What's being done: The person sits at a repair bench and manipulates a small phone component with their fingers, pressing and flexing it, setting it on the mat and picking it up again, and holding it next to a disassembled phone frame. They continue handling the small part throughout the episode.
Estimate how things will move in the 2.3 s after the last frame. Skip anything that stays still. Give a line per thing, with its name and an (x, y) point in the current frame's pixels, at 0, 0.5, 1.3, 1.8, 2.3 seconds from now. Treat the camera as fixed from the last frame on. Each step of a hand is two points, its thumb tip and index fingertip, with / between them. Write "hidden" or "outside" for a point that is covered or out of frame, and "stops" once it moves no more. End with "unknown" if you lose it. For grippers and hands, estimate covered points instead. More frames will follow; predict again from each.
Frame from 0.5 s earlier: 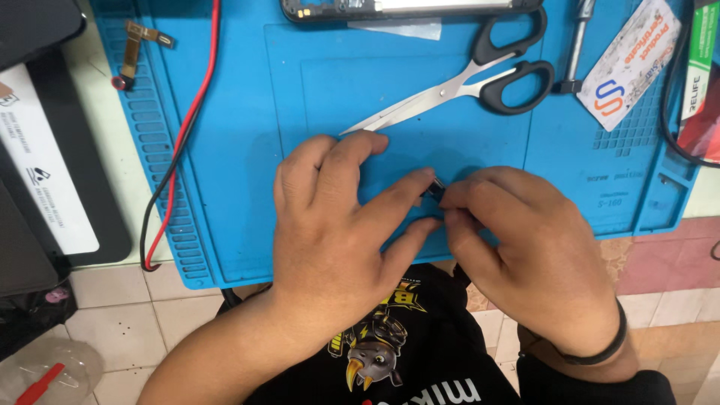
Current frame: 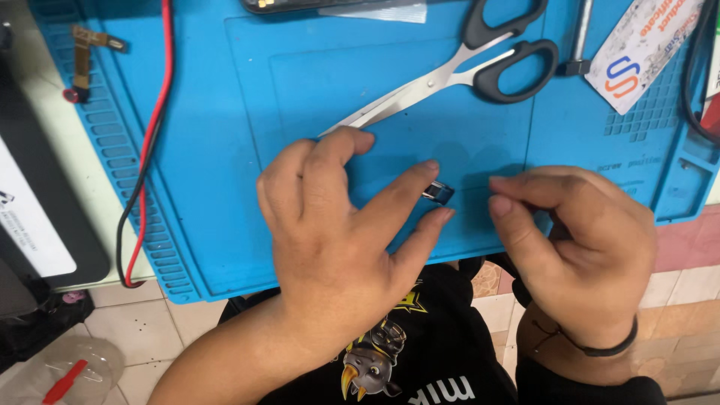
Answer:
small thin metal blade: hidden hidden (456, 217) (497, 168) (497, 168)
left hand: (442, 215)/(431, 166) (430, 215)/(427, 175) (433, 216)/(428, 184) (427, 218)/(405, 169) (413, 201)/(386, 155)
right hand: (495, 197)/(510, 184) (478, 215)/(495, 198) (460, 228)/(479, 218) unknown

